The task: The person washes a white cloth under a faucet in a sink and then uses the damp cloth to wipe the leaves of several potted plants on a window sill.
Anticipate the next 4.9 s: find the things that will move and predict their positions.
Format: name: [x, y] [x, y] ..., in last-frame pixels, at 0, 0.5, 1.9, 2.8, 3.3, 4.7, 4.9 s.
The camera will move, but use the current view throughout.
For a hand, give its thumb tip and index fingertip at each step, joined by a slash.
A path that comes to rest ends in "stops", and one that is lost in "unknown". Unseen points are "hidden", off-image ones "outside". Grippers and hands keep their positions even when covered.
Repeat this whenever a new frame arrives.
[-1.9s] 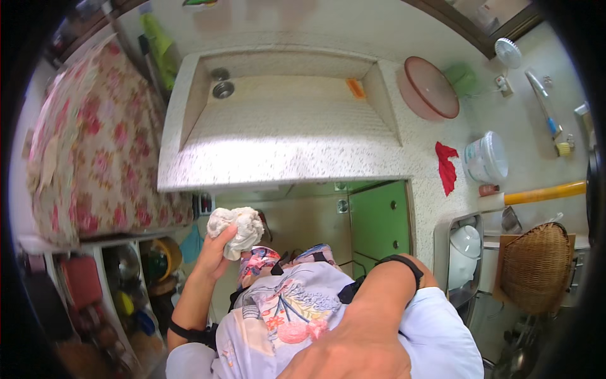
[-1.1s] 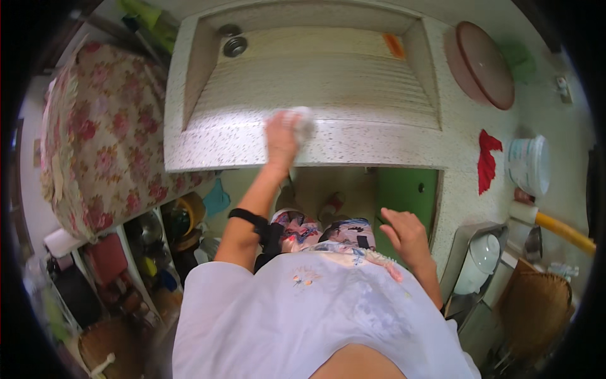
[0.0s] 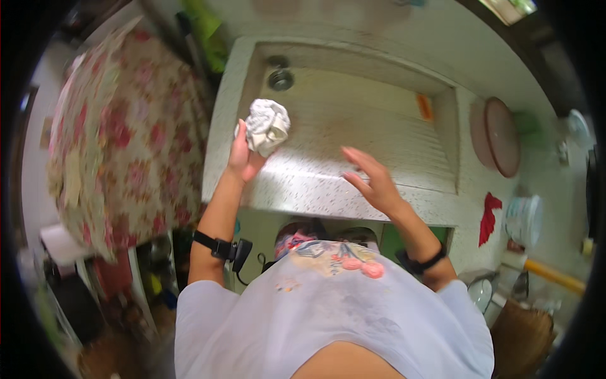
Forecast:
white cloth: [267, 126] [323, 93] [346, 98] [343, 92] [319, 78] [340, 92] [338, 110]
left hand: [240, 118]/[267, 113] [307, 66]/[313, 69] [357, 67]/[354, 68] [361, 64]/[356, 69] [291, 31]/[290, 38] [297, 97]/[302, 91] [321, 155]/[327, 145]
right hand: [347, 175]/[348, 149] [408, 80]/[407, 71] [354, 81]/[356, 75] [371, 72]/[373, 69] [366, 84]/[365, 86] [399, 79]/[395, 75] [403, 92]/[396, 85]

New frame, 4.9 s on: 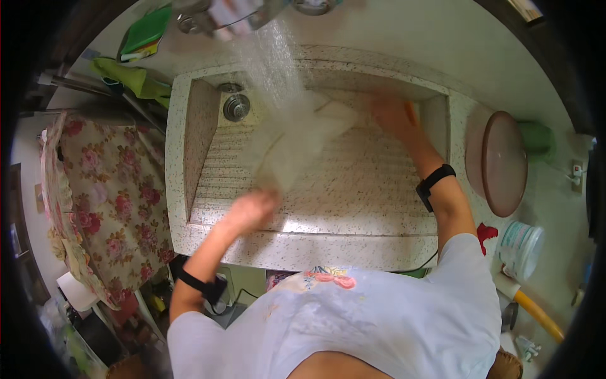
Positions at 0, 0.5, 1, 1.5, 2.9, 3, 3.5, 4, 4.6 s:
white cloth: [296, 140] [294, 133] [283, 136] [271, 134] [270, 142] [269, 143] [266, 141] [270, 141] [282, 139]
orange scrub brush: [412, 113] [398, 112] [301, 146] [260, 180] [266, 187] [302, 159] [312, 138] [258, 177] [366, 127]
left hand: [271, 208]/[277, 196] [258, 229]/[261, 219] [288, 191]/[295, 181] [255, 216]/[257, 195] [248, 212]/[250, 197] [248, 213]/[250, 198] [247, 211]/[249, 197] [247, 215]/[249, 202] [246, 210]/[247, 198]
right hand: [379, 106]/[370, 96] [393, 118]/[394, 108] [306, 156]/[304, 140] [277, 168]/[277, 163] [275, 182]/[282, 178] [298, 159]/[305, 155] [305, 146]/[312, 147] [275, 160]/[281, 154] [360, 136]/[364, 134]

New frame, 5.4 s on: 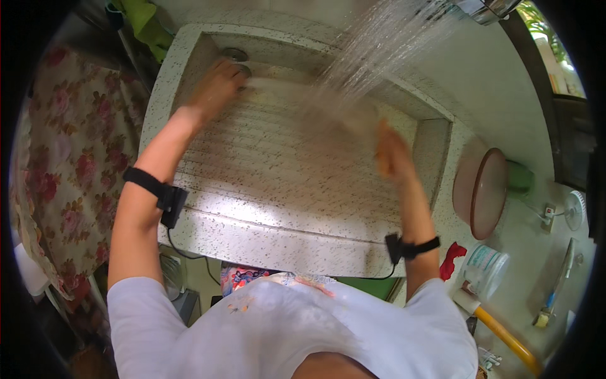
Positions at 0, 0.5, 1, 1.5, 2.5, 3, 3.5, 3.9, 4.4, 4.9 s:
white cloth: [312, 106] [277, 119] [269, 120] [271, 132] [264, 130] [269, 133] [272, 130] [272, 133] [269, 139] [273, 139]
orange scrub brush: [383, 142] [338, 151] [322, 137] [320, 139] [295, 147] [338, 134] [279, 176] [319, 144] [318, 128] [327, 130]
left hand: [228, 84]/[241, 75] [295, 181]/[303, 173] [283, 187]/[288, 179] [268, 226]/[268, 200] [268, 221]/[267, 200] [267, 222]/[267, 201] [266, 221]/[266, 199] [265, 202]/[273, 195] [274, 218]/[273, 193] [272, 215]/[272, 195]
right hand: [381, 128]/[379, 128] [330, 137]/[336, 132] [321, 135]/[323, 128] [306, 148]/[309, 150] [295, 147]/[299, 140] [305, 153]/[310, 154] [290, 169]/[287, 165] [323, 146]/[328, 140] [297, 147]/[301, 139] [325, 128]/[316, 127]

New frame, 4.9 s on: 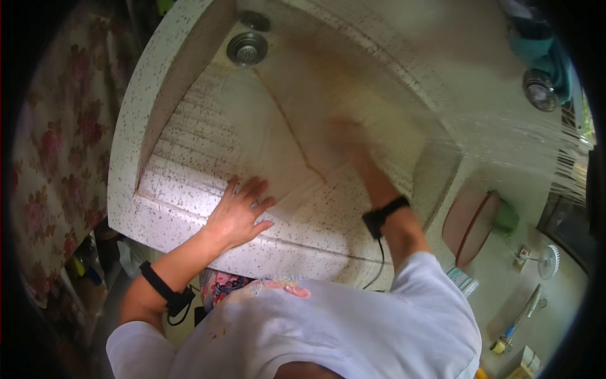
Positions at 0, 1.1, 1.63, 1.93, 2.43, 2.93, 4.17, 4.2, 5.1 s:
white cloth: [282, 133] [290, 150] [294, 136] [291, 152] [285, 155] [290, 154] [316, 162] [290, 175] [294, 175]
orange scrub brush: [336, 129] [348, 128] [263, 169] [340, 122] [313, 130] [337, 118] [259, 159] [275, 143] [314, 135]
left hand: [268, 221]/[270, 197] [269, 230]/[272, 202] [271, 229]/[273, 202] [263, 213]/[272, 201] [266, 223]/[267, 199] [267, 220]/[267, 200] [268, 226]/[269, 198] [269, 226]/[269, 199] [246, 143]/[245, 135]
right hand: [335, 126]/[325, 123] [312, 145]/[313, 145] [286, 160]/[288, 145] [330, 127]/[334, 124] [297, 145]/[302, 141] [314, 121]/[305, 117] [290, 148]/[290, 135] [286, 147]/[287, 134] [315, 128]/[315, 125]

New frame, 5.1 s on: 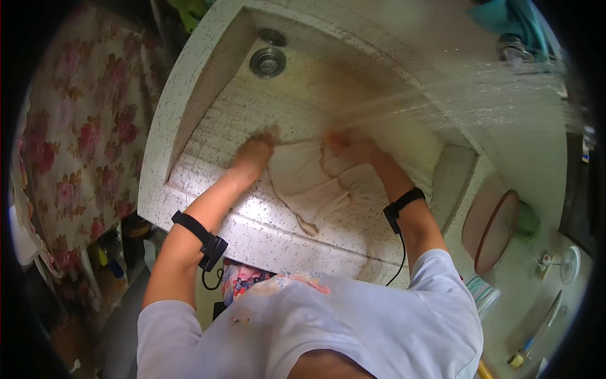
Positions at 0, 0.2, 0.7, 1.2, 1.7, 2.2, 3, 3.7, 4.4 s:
white cloth: [314, 178] [318, 119] [302, 123] [303, 124] [297, 122] [302, 123] [302, 129] [283, 128] [285, 145]
orange scrub brush: [333, 141] [360, 87] [352, 154] [287, 169] [313, 141] [387, 142] [372, 164] [344, 169] [324, 147]
left hand: [268, 147]/[268, 140] [261, 57]/[258, 55] [285, 210]/[288, 194] [281, 215]/[285, 195] [279, 214]/[286, 193] [281, 211]/[285, 193] [292, 183]/[302, 172] [302, 171]/[300, 167] [285, 135]/[281, 143]
right hand: [334, 134]/[335, 133] [362, 93]/[363, 90] [344, 160]/[347, 150] [327, 147]/[331, 145] [315, 141]/[317, 139] [369, 145]/[380, 146] [365, 169]/[376, 160] [339, 176]/[339, 149] [319, 150]/[318, 144]

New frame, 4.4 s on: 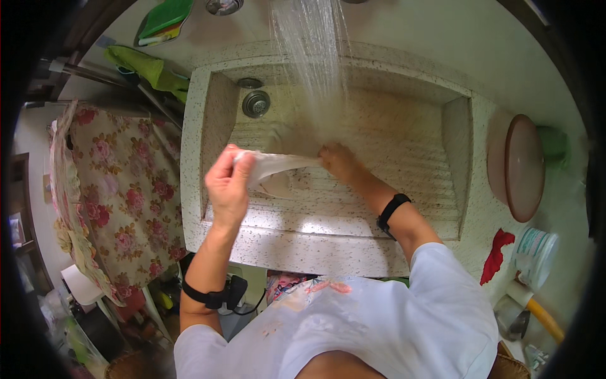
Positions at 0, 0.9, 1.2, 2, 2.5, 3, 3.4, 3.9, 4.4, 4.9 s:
white cloth: [276, 163] [319, 157] [314, 145] [314, 145] [315, 146] [317, 148] [326, 124] [318, 173] [317, 162] [339, 180]
orange scrub brush: [324, 154] [358, 151] [290, 187] [288, 189] [301, 186] [363, 142] [402, 108] [336, 157] [342, 170] [375, 187]
left hand: [247, 153]/[252, 160] [284, 206]/[292, 200] [272, 215]/[275, 208] [268, 213]/[271, 206] [266, 212]/[268, 209] [258, 189]/[257, 194] [255, 162]/[262, 158] [293, 153]/[291, 149] [233, 142]/[235, 139] [309, 195]/[306, 190]
right hand: [320, 158]/[318, 154] [357, 151]/[353, 142] [306, 191]/[298, 184] [304, 172]/[306, 166] [313, 177]/[317, 173] [356, 137]/[368, 135] [402, 116]/[405, 119] [340, 164]/[339, 148] [347, 173]/[343, 158] [376, 196]/[376, 184]

